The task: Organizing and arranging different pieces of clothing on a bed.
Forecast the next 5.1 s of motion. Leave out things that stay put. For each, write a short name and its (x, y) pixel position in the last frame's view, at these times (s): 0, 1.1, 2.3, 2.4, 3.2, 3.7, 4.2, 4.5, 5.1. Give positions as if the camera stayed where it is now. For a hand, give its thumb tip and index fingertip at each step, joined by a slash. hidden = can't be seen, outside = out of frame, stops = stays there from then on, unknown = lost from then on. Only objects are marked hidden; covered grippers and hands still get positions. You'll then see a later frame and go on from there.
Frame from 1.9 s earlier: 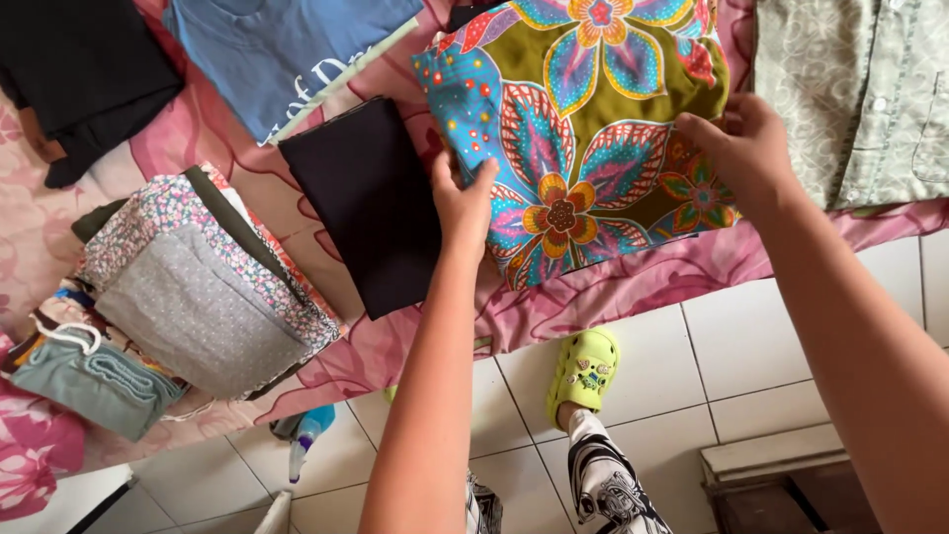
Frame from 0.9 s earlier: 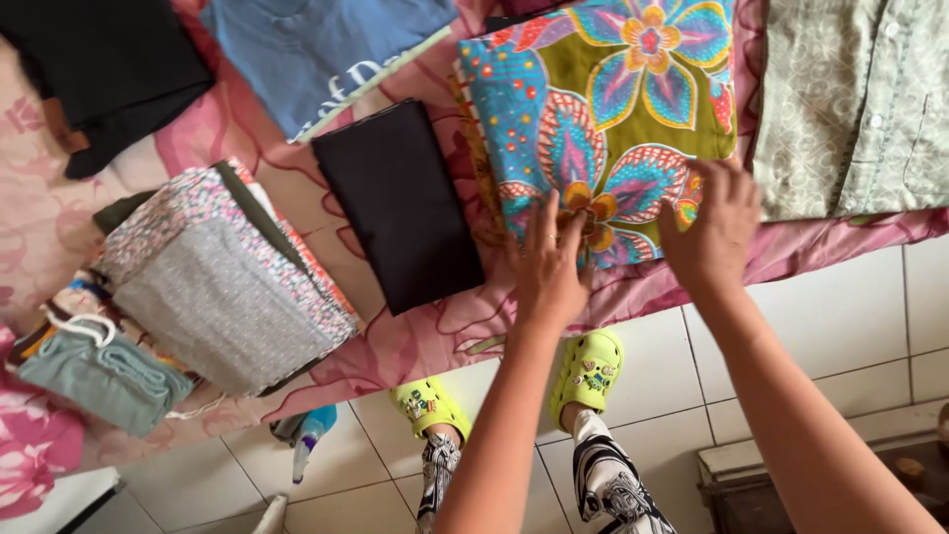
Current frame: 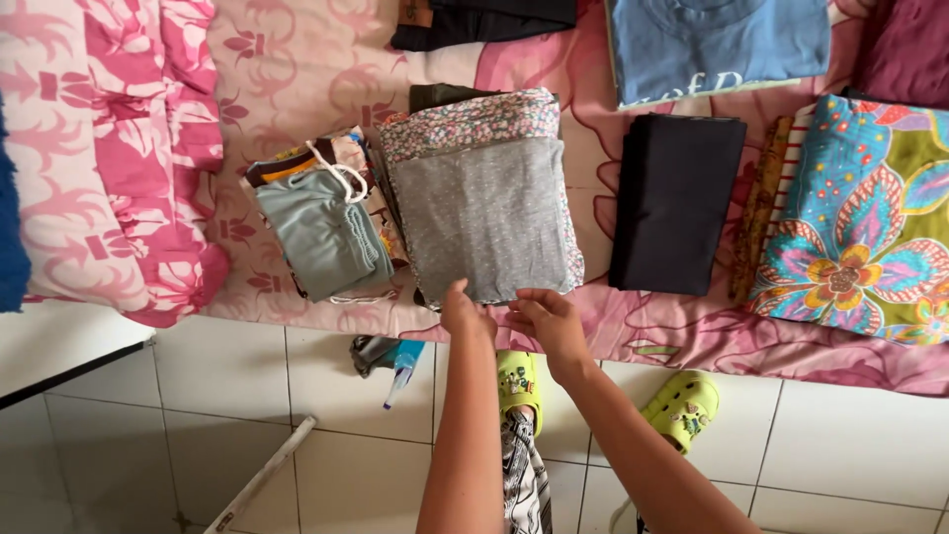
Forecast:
gray folded garment: (486, 223) (937, 288) (863, 229) (871, 230) (893, 239) stops
small-flower print garment: (474, 125) (474, 125) (474, 125) (474, 125) (474, 125) (484, 197) (492, 200) (477, 209) (536, 229)
left hand: (460, 280)/(454, 286) (806, 294)/(788, 268) (771, 297)/(752, 281) (768, 302)/(749, 280) (464, 302)/(466, 299) (451, 283)/(429, 292) (463, 279)/(444, 284) (466, 283)/(460, 274) (529, 260)/(505, 232)
right hand: (525, 300)/(520, 294) (926, 324)/(916, 327) (901, 324)/(908, 331) (901, 331)/(917, 339) (564, 311)/(556, 301) (560, 263)/(583, 257) (574, 264)/(601, 243) (501, 337)/(528, 257) (599, 318)/(579, 255)

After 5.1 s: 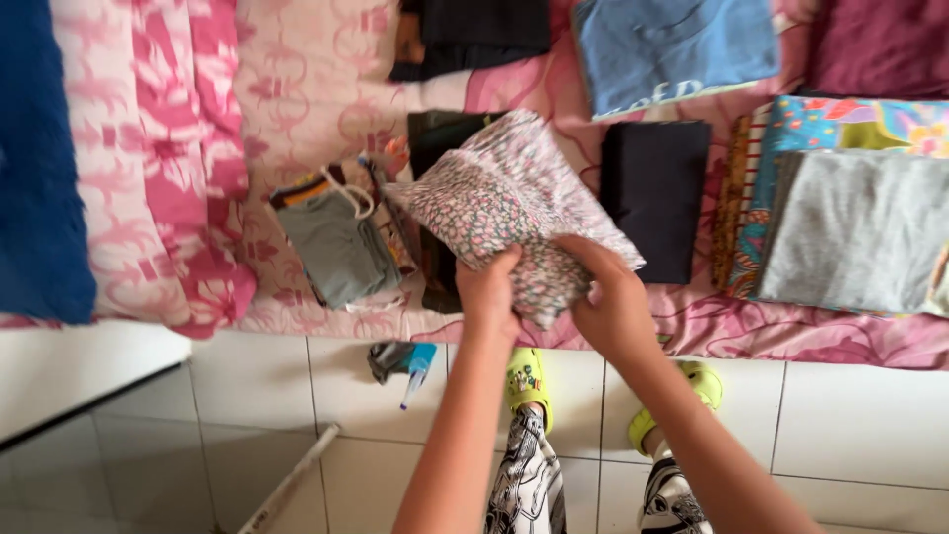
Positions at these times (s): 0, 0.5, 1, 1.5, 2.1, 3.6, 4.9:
small-flower print garment: (519, 215) (849, 255) outside outside (838, 179) stops
black T-shirt with colorful letters: (442, 163) (442, 163) (442, 163) (442, 163) (442, 163) (494, 181) (676, 26)
left hand: (520, 250)/(498, 228) (848, 276)/(791, 220) outside (843, 236)/(819, 201) (736, 244)/(710, 223) (526, 243)/(519, 226) (595, 104)/(589, 87)
right hand: (582, 294)/(560, 239) (728, 308)/(703, 278) outside outside (892, 273)/(897, 267) (536, 199)/(555, 173) (694, 70)/(714, 67)

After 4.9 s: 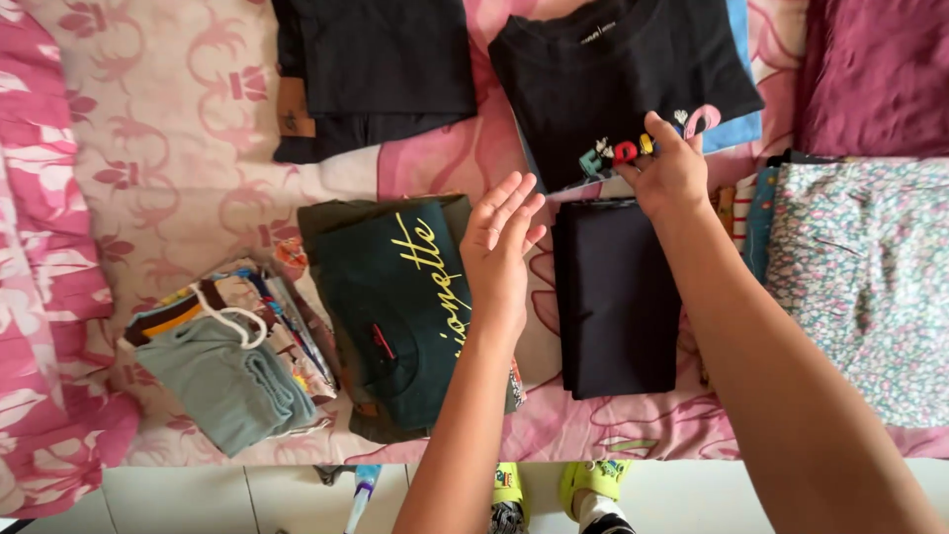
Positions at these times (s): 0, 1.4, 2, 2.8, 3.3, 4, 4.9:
black T-shirt with colorful letters: (623, 86) (718, 138) (718, 138) (718, 138) hidden hidden hidden
dark green marionette T-shirt: (397, 309) (402, 311) (607, 127) (624, 109) (619, 113) (641, 83) (641, 83)
olive green folded pants: (329, 282) (329, 282) (329, 282) (329, 282) (329, 282) (388, 316) (232, 316)
left hand: (523, 206)/(514, 176) (425, 335)/(417, 314) (475, 296)/(471, 272) (546, 269)/(553, 257) (543, 273)/(543, 256) (454, 348)/(445, 326) (327, 315)/(317, 293)
right hand: (652, 123)/(676, 113) (444, 321)/(467, 298) (614, 155)/(625, 111) (638, 105)/(645, 93) (643, 122)/(628, 129) (459, 322)/(479, 305) (452, 184)/(435, 128)

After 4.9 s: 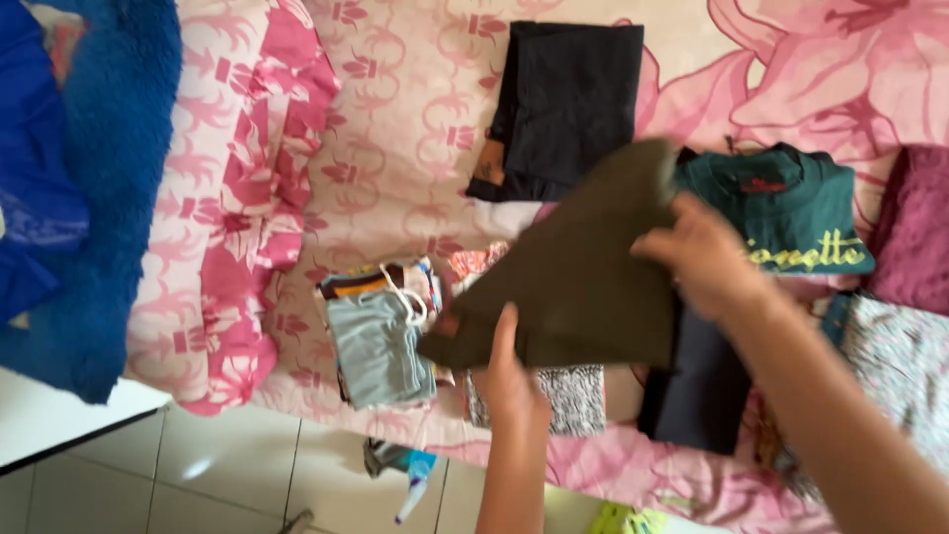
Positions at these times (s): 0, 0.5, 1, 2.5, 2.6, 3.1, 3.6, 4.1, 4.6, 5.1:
olive green folded pants: (571, 282) (553, 138) (529, 157) (590, 95) stops
white ETHESD shirt bunched with orange floral garment: (549, 386) (549, 386) (549, 386) (518, 341) (520, 343) (558, 376) (864, 528) (917, 394) (909, 401) (890, 438)
left hand: (509, 314)/(485, 296) (517, 164)/(517, 183) (470, 167)/(454, 163) (493, 418)/(490, 414) (494, 410)/(492, 408) (437, 394)/(480, 352) (741, 456)/(734, 400) (823, 405)/(815, 377) (806, 432)/(787, 410) (715, 425)/(693, 392)
right hand: (639, 243)/(633, 201) (615, 145)/(633, 122) (602, 142)/(620, 135) (543, 425)/(536, 427) (546, 416)/(540, 416) (582, 419)/(576, 414) outside (886, 505)/(892, 492) (886, 522)/(934, 525) (775, 502)/(793, 486)

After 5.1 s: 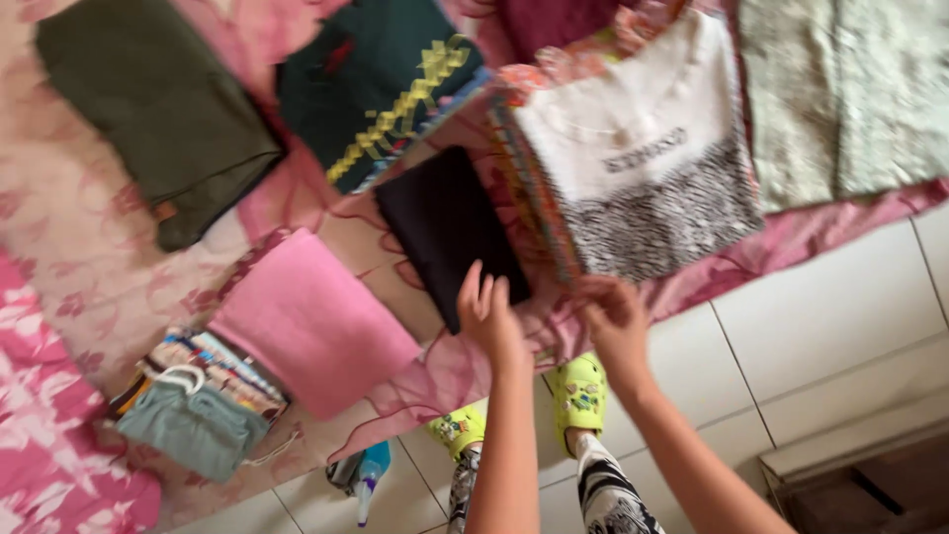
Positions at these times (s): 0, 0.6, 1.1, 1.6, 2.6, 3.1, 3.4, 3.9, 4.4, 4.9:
pink folded cloth: (314, 323) (314, 323) (305, 327) (300, 326) (135, 356) (140, 327) (3, 295) (51, 267) stops
white shirt with red collar: hidden hidden hidden (337, 321) (337, 321) (337, 321) (337, 321) (337, 321) (315, 318) (272, 207)
left hand: (501, 280)/(477, 263) (409, 356)/(409, 353) (362, 355)/(379, 339) (325, 364)/(334, 354) (128, 382)/(134, 360) (125, 376)/(118, 377) (27, 363)/(16, 374) (297, 334)/(299, 329) (352, 344)/(343, 335) (285, 277)/(267, 255)
right hand: (584, 306)/(587, 283) (430, 331)/(440, 318) (384, 352)/(387, 344) (412, 316)/(425, 291) (148, 329)/(145, 306) (119, 276)/(118, 266) outside (384, 248)/(381, 226) (367, 307)/(374, 282) (338, 204)/(338, 150)

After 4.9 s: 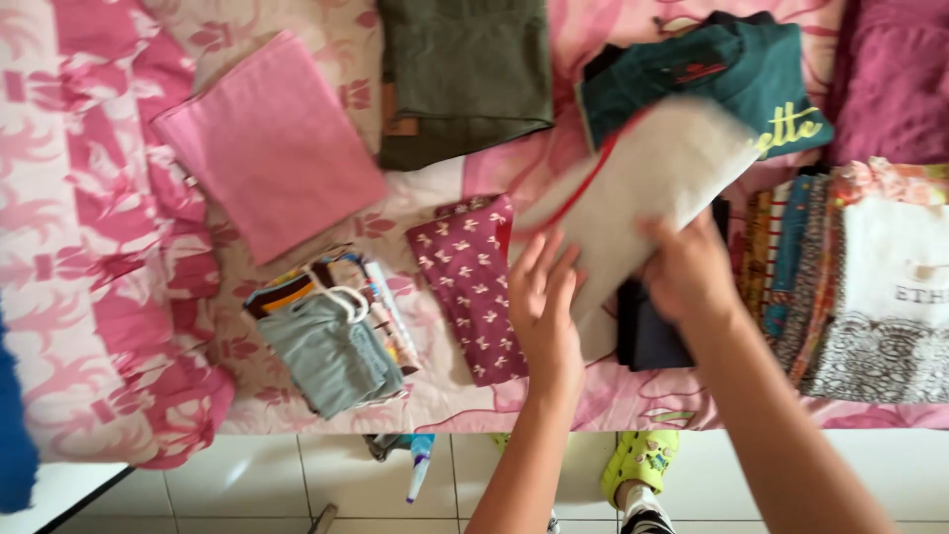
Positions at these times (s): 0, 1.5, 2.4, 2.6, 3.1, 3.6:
white shirt with red collar: (630, 208) (687, 89) stops
maroon bow-print garment: (472, 285) (448, 269) (706, 373) (855, 403) outside (919, 34)
left hand: (564, 274)/(536, 239) (476, 339)/(464, 329) (680, 380)/(646, 354) (842, 407)/(782, 357) outside (851, 72)/(812, 37)
right hand: (641, 222)/(659, 166) (502, 320)/(524, 297) (763, 364)/(736, 333) (924, 391)/(869, 350) outside (948, 43)/outside

